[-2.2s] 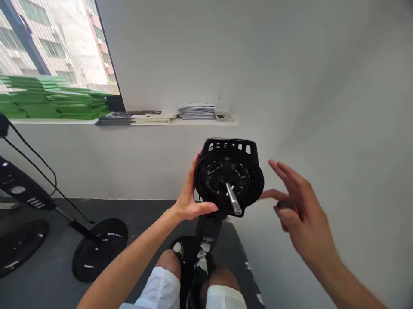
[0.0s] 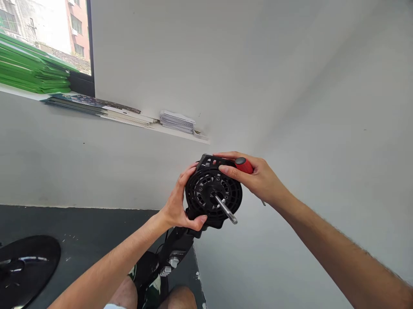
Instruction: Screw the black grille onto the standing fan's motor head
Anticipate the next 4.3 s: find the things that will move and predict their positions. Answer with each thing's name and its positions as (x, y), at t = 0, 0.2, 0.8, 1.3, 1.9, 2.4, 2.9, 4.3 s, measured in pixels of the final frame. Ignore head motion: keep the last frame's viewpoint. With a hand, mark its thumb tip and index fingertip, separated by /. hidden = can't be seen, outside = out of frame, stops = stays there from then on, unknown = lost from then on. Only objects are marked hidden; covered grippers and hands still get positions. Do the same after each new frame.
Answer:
red-handled screwdriver: (245, 168) (245, 167) (246, 170) (255, 235) (239, 237) (239, 236) (238, 235) outside
left hand: (206, 220)/(194, 169) (207, 221)/(193, 169) (209, 225)/(189, 172) (203, 249)/(183, 182) (204, 237)/(186, 182) (204, 238)/(183, 175) (204, 238)/(183, 173) unknown
right hand: (219, 166)/(213, 157) (219, 166)/(212, 157) (222, 164)/(217, 152) (232, 224)/(240, 195) (219, 227)/(233, 199) (218, 226)/(235, 199) (217, 226)/(234, 198) outside

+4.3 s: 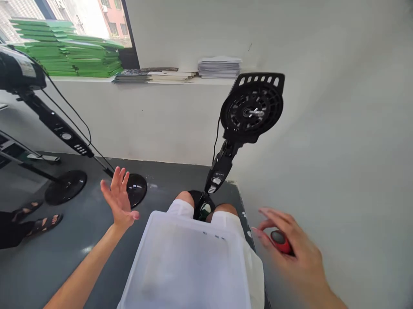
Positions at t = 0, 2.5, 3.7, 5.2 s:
round black plastic grille: (252, 108) (252, 108) (252, 108) (269, 105)
red-handled screwdriver: (281, 242) hidden hidden (302, 118)
left hand: (140, 220)/(102, 183) (204, 217)/(208, 209) (207, 201)/(201, 174) (261, 117)/(276, 110)
right hand: (257, 227)/(257, 210) (231, 217)/(231, 218) unknown

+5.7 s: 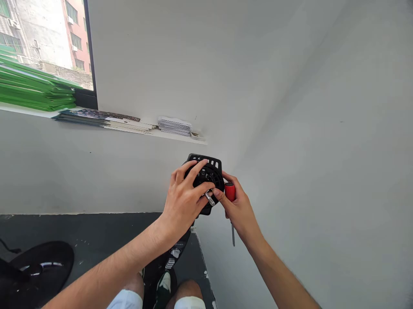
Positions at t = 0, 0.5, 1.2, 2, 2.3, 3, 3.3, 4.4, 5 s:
red-handled screwdriver: (230, 197) (314, 220) (267, 222) (276, 228) (278, 228) (264, 213) (259, 218) (261, 210) (256, 200)
left hand: (204, 189)/(213, 186) (205, 187)/(210, 188) (207, 187)/(211, 187) (206, 187)/(210, 186) (206, 187)/(210, 186) (206, 186)/(211, 185) (207, 186)/(212, 173) (207, 191)/(197, 150) (207, 194)/(202, 150)
right hand: (214, 186)/(217, 174) (299, 212)/(301, 197) (257, 225)/(263, 218) (261, 227)/(278, 219) (263, 228)/(280, 222) (250, 211)/(268, 215) (254, 222)/(285, 239) (252, 205)/(265, 208) (253, 207)/(264, 203)

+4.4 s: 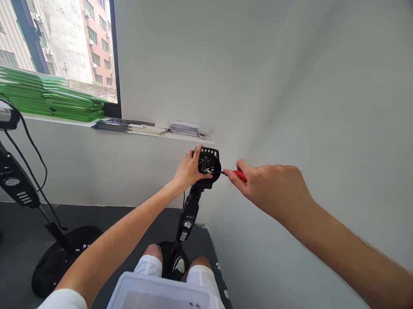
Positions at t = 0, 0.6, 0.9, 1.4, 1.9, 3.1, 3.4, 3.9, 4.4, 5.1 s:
right hand: (231, 172)/(243, 177) (232, 173)/(242, 174) (232, 174)/(235, 170) (232, 174)/(239, 170) (229, 173)/(238, 172) (231, 175)/(238, 172) (233, 172)/(240, 170) (232, 170)/(239, 167) (230, 170)/(236, 165) (230, 169)/(241, 171)

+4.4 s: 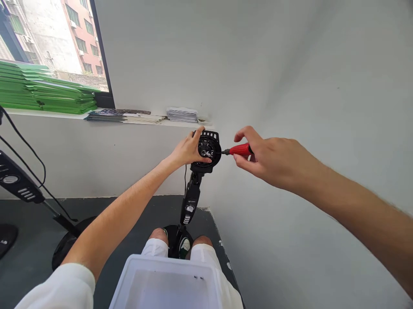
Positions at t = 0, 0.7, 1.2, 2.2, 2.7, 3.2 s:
round black plastic grille: (208, 149) (208, 149) (208, 149) (206, 150) (206, 149) (196, 150)
red-handled screwdriver: (239, 150) (244, 153) (235, 152) (236, 159) (239, 159) hidden
left hand: (210, 162)/(204, 128) (209, 162)/(204, 128) (210, 162)/(204, 128) (208, 162)/(204, 129) (208, 163)/(203, 128) (188, 267)/(192, 266)
right hand: (233, 152)/(239, 146) (232, 150)/(244, 152) (231, 155)/(235, 150) (233, 165)/(236, 164) (235, 163)/(237, 160) unknown

